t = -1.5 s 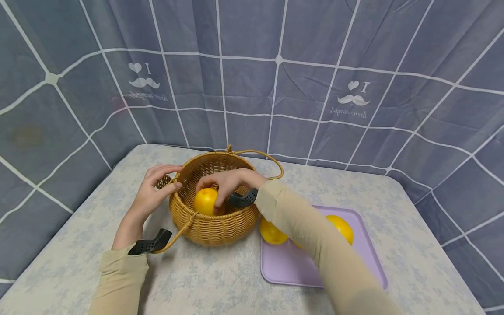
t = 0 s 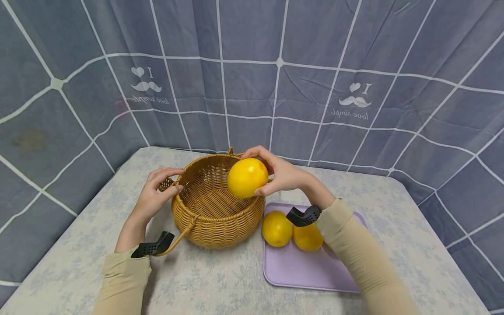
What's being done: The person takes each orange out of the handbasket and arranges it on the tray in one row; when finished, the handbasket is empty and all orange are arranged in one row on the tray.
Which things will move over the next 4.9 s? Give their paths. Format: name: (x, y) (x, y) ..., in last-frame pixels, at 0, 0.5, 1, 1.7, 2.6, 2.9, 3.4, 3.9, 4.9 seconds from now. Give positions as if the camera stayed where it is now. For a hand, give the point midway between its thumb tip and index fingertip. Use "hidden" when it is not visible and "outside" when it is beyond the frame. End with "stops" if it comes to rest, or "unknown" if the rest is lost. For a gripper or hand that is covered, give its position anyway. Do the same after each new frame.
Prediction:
yellow orange: (247, 178) (292, 179) (326, 189) (368, 209) (384, 231) (378, 232) (375, 234) (372, 236) (368, 237)
right hand: (247, 175) (292, 178) (326, 190) (367, 207) (379, 226) (375, 226) (371, 229) stops

